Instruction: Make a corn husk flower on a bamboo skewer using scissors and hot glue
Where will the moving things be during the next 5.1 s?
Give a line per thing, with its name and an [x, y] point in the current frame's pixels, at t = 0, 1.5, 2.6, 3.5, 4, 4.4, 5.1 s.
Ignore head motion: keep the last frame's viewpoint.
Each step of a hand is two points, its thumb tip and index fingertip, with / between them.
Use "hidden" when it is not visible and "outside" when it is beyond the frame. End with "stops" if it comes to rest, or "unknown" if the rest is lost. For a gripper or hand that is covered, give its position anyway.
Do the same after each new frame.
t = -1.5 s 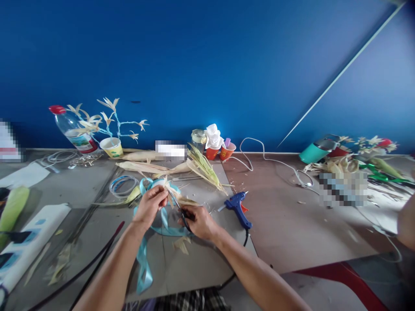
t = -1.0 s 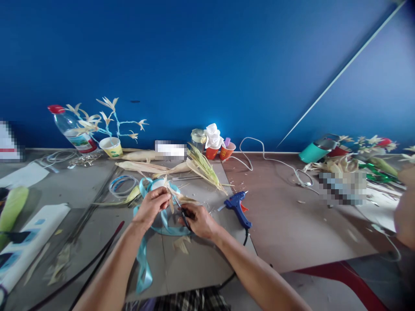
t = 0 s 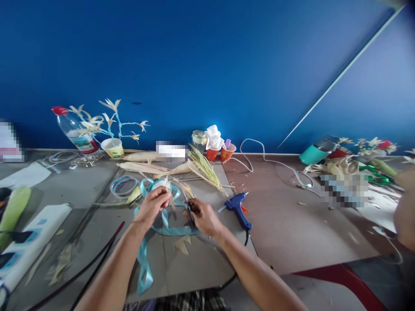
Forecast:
black-handled scissors: [189, 207] [208, 194] stops
corn husk flower on a skewer: [165, 185] [163, 185] [165, 186] [177, 190] [185, 191] stops
tan corn husk strip: [185, 187] [187, 178] stops
left hand: [172, 194]/[169, 200] [170, 191]/[170, 192] [165, 191]/[164, 191] [176, 199]/[173, 199] [180, 201]/[177, 200] [181, 199]/[180, 198] [181, 196]/[180, 197]
right hand: [186, 212]/[184, 206] [178, 194]/[176, 197] [192, 183]/[192, 187] [187, 188]/[189, 194] [187, 191]/[186, 195] [188, 190]/[187, 194] [189, 192]/[183, 195]

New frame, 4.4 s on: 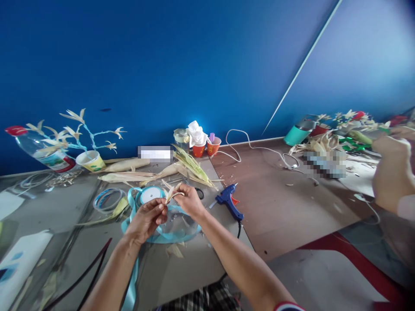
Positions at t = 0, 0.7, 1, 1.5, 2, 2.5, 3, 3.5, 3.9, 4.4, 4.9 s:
blue hot glue gun: [228, 198] [228, 198] [228, 198] [228, 198] [228, 198] [228, 198] [226, 197] [226, 197] [245, 191] [174, 203] [171, 203]
corn husk flower on a skewer: [171, 195] [170, 194] [169, 194] [167, 194] [165, 193] [154, 189] [149, 189] [148, 188] [148, 188] [143, 188] [148, 188]
left hand: [166, 205]/[165, 204] [166, 202]/[167, 202] [166, 201]/[168, 203] [164, 201]/[165, 202] [158, 200]/[161, 202] [152, 198]/[154, 199] [148, 196]/[152, 198] [146, 196]/[150, 198] [146, 196]/[150, 200] [144, 195]/[148, 199] [148, 195]/[150, 199]
right hand: [173, 194]/[172, 198] [174, 196]/[168, 201] [174, 196]/[170, 201] [174, 195]/[170, 200] [172, 193]/[171, 199] [178, 189]/[178, 181] [225, 205]/[230, 193] [230, 207]/[234, 202] [246, 208]/[228, 197] [174, 219]/[171, 210] [172, 216]/[171, 214]

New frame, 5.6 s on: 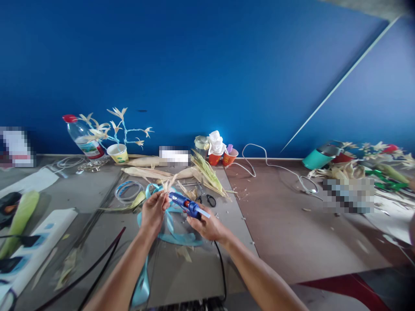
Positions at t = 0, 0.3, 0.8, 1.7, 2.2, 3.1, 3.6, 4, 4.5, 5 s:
blue hot glue gun: [189, 206] [190, 204] [189, 206] [190, 205] [202, 196] [233, 200] stops
corn husk flower on a skewer: [168, 185] [169, 185] [167, 185] [168, 184] [169, 184] [174, 189] [181, 192] stops
left hand: [168, 192]/[168, 197] [169, 192]/[169, 196] [168, 192]/[167, 197] [169, 192]/[168, 196] [170, 192]/[168, 196] [173, 196]/[173, 195] [180, 199]/[177, 189] [182, 200]/[177, 191] [180, 201]/[182, 201] [182, 201]/[179, 207]
right hand: [188, 219]/[188, 216] [189, 216]/[189, 214] [188, 219]/[186, 215] [188, 219]/[185, 214] [197, 208]/[196, 203] [215, 201]/[209, 199] [180, 200]/[181, 203] [182, 201]/[184, 203] [180, 201]/[183, 202] [190, 198]/[188, 198]

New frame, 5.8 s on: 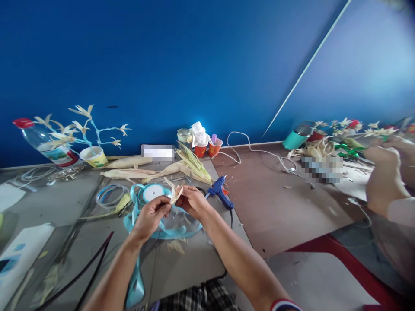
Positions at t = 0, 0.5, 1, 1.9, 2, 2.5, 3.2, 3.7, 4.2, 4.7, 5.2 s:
corn husk flower on a skewer: [174, 194] [176, 201] [173, 196] [156, 189] [156, 189] [153, 187] [148, 181] [142, 182] [150, 184] stops
tan corn husk strip: hidden hidden hidden [176, 187] [176, 187] [177, 186] [172, 180] [167, 185] [165, 191] [172, 179] [175, 179]
left hand: [173, 206]/[172, 206] [173, 208]/[172, 211] [167, 206]/[165, 202] [154, 200]/[152, 197] [154, 199]/[152, 197] [152, 196]/[151, 196] [153, 190]/[151, 187] [152, 192]/[151, 190] [144, 194]/[159, 202] [162, 198]/[161, 200] [166, 198]/[165, 203]
right hand: [177, 189]/[180, 194] [178, 190]/[182, 195] [189, 175]/[187, 189] [192, 181]/[190, 181] [193, 182]/[190, 182] [189, 188]/[183, 183] [180, 185]/[179, 188] [177, 189]/[176, 193] [173, 196]/[170, 196] [177, 190]/[177, 187] [173, 192]/[175, 191]

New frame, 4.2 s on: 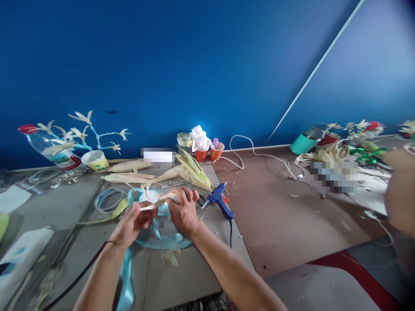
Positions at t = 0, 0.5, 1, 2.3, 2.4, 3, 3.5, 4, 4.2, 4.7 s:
black-handled scissors: [200, 200] [200, 200] [200, 200] [200, 200] [200, 200] [187, 200] [187, 220] [196, 238] [188, 267] [166, 219]
tan corn husk strip: [161, 200] [169, 186] [172, 187] [158, 186] [159, 186] [153, 184] stops
pale corn husk piece: [171, 174] [171, 174] [171, 174] [171, 174] [171, 174] [180, 177] [192, 191] [187, 200] [177, 195] [177, 195]
left hand: [138, 203]/[154, 211] [158, 205]/[157, 208] [162, 206]/[161, 211] [157, 203]/[155, 206] [157, 203]/[155, 206] [153, 203]/[151, 205] stops
right hand: [169, 203]/[167, 203] [173, 198]/[173, 195] [169, 201]/[171, 199] [208, 200]/[205, 198] [201, 199]/[198, 198] [192, 204]/[194, 198] [194, 217]/[188, 213] [207, 237]/[197, 231] [209, 268]/[191, 258] [165, 225]/[167, 213]

